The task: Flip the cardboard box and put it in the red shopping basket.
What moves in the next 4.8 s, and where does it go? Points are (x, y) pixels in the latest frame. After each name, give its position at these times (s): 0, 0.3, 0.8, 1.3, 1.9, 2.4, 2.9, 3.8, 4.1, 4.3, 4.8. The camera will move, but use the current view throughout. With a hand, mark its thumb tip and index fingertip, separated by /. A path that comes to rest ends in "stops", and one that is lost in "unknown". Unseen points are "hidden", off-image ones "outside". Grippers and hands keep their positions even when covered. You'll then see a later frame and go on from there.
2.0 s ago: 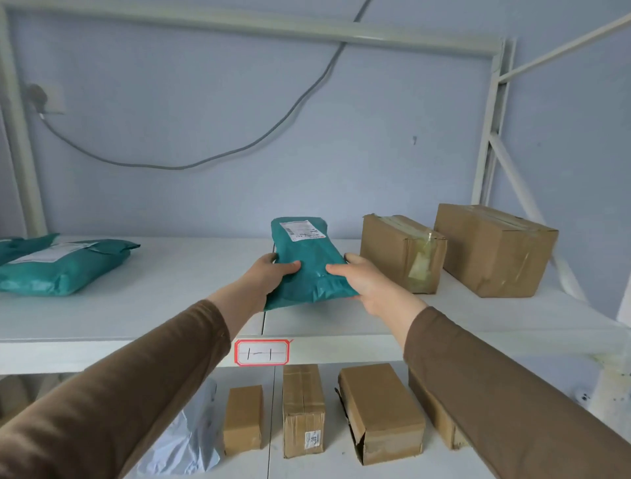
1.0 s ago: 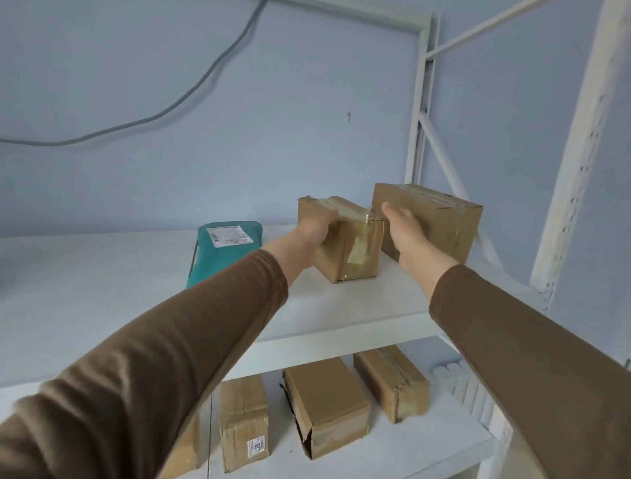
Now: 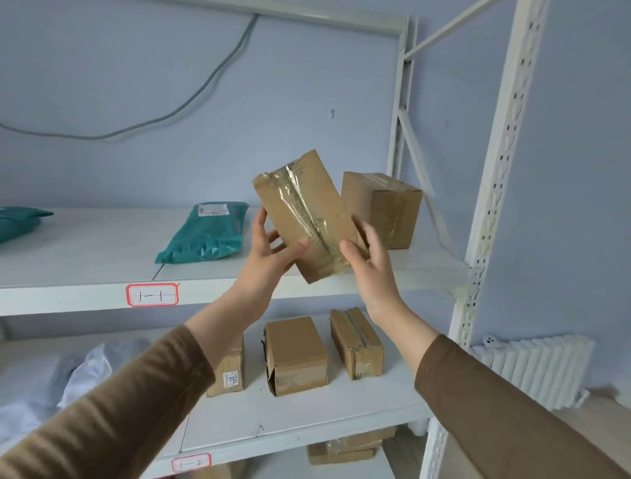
cardboard box with handwriting and yellow-marked label: (309, 215) (323, 224) (310, 221) (333, 259) (382, 284) (525, 381) (613, 449) outside outside outside outside
left hand: (310, 243)/(273, 204) (288, 219)/(303, 235) (322, 264)/(263, 205) (309, 228)/(313, 219) (359, 291)/(357, 277) (506, 388)/(473, 369) (583, 450)/(569, 439) outside outside outside outside
right hand: (340, 241)/(349, 219) (339, 264)/(340, 231) (393, 238)/(384, 231) (376, 244)/(347, 247) (409, 281)/(401, 277) (566, 390)/(543, 389) outside/(630, 466) outside outside outside outside

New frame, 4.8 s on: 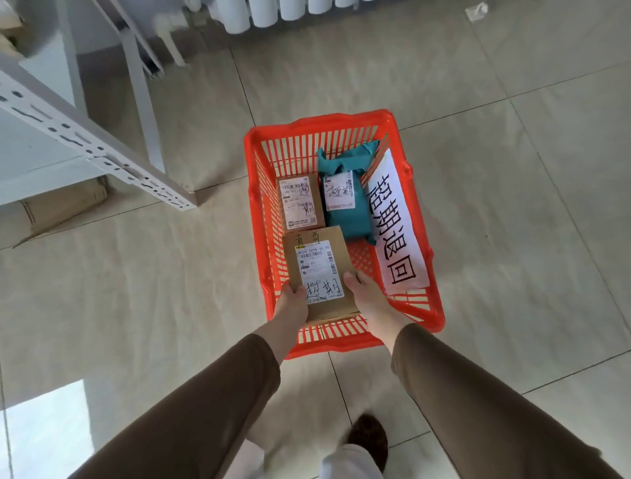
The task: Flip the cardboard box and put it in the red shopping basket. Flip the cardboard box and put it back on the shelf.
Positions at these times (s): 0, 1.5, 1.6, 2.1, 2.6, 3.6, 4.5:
cardboard box with handwriting and yellow-marked label: (321, 275) (310, 305) (280, 323) (280, 323) hidden hidden hidden
left hand: (298, 285)/(295, 282) (280, 284)/(241, 255) (195, 248)/(136, 200) unknown
right hand: (345, 274)/(341, 270) (322, 275)/(315, 265) (262, 225)/(259, 203) unknown

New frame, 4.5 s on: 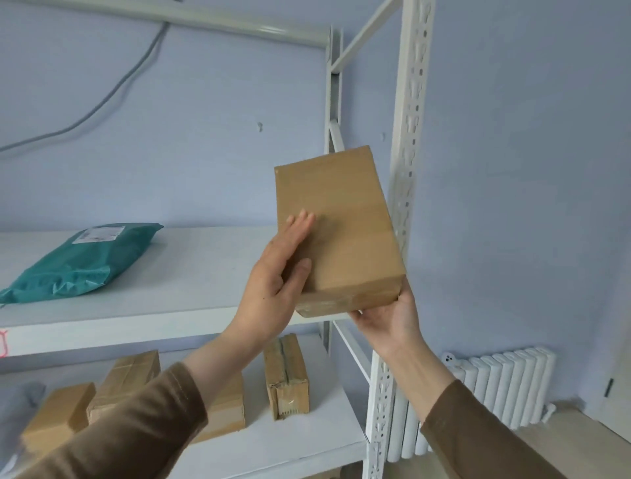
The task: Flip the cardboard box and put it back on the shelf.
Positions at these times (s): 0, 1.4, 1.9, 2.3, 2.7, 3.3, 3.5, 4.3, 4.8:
large cardboard box: (338, 230) (308, 290) (305, 235) (290, 237) (290, 236) (291, 249) stops
left hand: (306, 262)/(310, 219) (240, 294)/(284, 302) (278, 234)/(273, 237) (269, 220)/(264, 229) (273, 219)/(264, 228) (282, 309)/(276, 278) (275, 388)/(278, 358) (274, 370)/(255, 371) (280, 388)/(270, 380)
right hand: (387, 268)/(364, 265) (380, 317)/(344, 312) (338, 217)/(327, 236) (315, 212)/(310, 230) (314, 209)/(317, 232) (316, 309)/(317, 288) (328, 360)/(324, 345) (299, 364)/(311, 364) (302, 379)/(307, 377)

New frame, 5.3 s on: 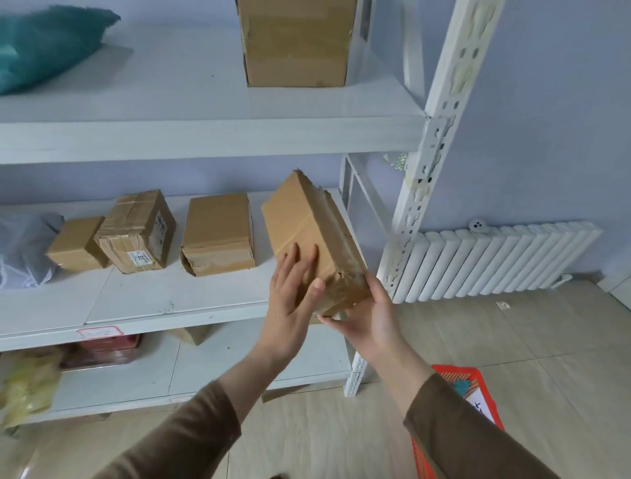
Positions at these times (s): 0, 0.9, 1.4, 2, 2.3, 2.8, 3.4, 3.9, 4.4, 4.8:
narrow taped cardboard box: (315, 244) (313, 281) (328, 266) (318, 274) (317, 237) (317, 225) stops
wide cardboard box with torn corner: (218, 233) (218, 233) (218, 233) (218, 233) (218, 233) (218, 233) (218, 233) (221, 231) (223, 273) (255, 278)
left hand: (322, 279)/(319, 248) (274, 291)/(323, 298) (288, 295)/(304, 287) (309, 273)/(311, 283) (311, 248)/(310, 250) (315, 232)/(309, 234) (190, 225)/(167, 221) (194, 251)/(192, 243) (180, 288)/(193, 290) (213, 323)/(185, 249)
right hand: (360, 269)/(337, 273) (345, 305)/(363, 261) (339, 330)/(350, 282) (337, 284)/(337, 292) (329, 239)/(333, 250) (338, 231)/(332, 235) (238, 222)/(257, 215) (241, 243)/(250, 241) (273, 290)/(271, 268) (320, 260)/(284, 274)

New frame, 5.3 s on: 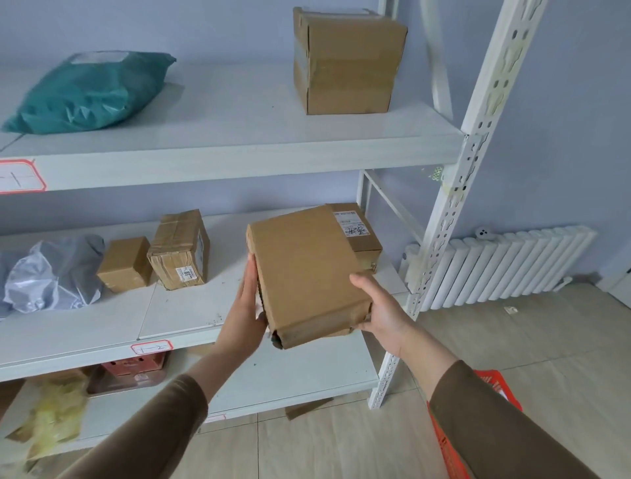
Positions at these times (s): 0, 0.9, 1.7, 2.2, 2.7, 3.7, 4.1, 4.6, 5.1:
wide cardboard box with torn corner: (308, 276) (290, 277) (281, 235) stops
worn cardboard box with small white sticker: (178, 249) (178, 249) (178, 249) (178, 249) (181, 251) (215, 276) (202, 267) (222, 264) (214, 268)
left hand: (271, 309)/(260, 255) (258, 273)/(269, 283) (268, 238)/(270, 234) (210, 235)/(198, 225) (162, 247)/(165, 249) (186, 302)/(173, 274) (159, 282)/(207, 283) (173, 277)/(218, 278) (164, 268)/(179, 255)
right hand: (346, 274)/(341, 269) (313, 278)/(307, 282) (291, 229)/(293, 238) (225, 233)/(225, 217) (185, 243)/(186, 245) (255, 294)/(239, 292) (185, 313)/(193, 282) (213, 297)/(258, 273) (233, 260)/(260, 219)

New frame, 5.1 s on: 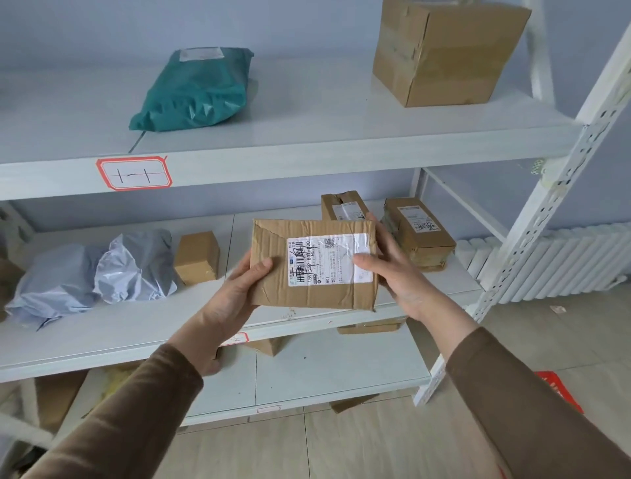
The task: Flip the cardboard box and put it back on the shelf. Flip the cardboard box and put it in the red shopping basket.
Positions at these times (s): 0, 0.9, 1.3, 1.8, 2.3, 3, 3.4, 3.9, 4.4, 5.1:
worn cardboard box with small white sticker: (314, 264) (279, 256) (276, 247) stops
small smooth cardboard box: (197, 257) (197, 257) (197, 257) (197, 257) (196, 255) (201, 255) (207, 280) (191, 277) (209, 295) (217, 310)
left hand: (279, 264)/(282, 251) (267, 262)/(262, 261) (263, 256)/(265, 249) (211, 264)/(200, 260) (176, 255)/(176, 257) (173, 272)/(176, 258) (168, 285)/(183, 291) (186, 315)/(192, 283) (188, 319)/(168, 286) (168, 282)/(186, 273)
right hand: (348, 257)/(363, 215) (293, 252)/(297, 267) (294, 254)/(288, 254) (250, 247)/(251, 229) (200, 252)/(219, 250) (221, 263)/(222, 263) (224, 282)/(231, 273) (209, 288)/(240, 249) (232, 293)/(225, 296) (229, 301)/(227, 289)

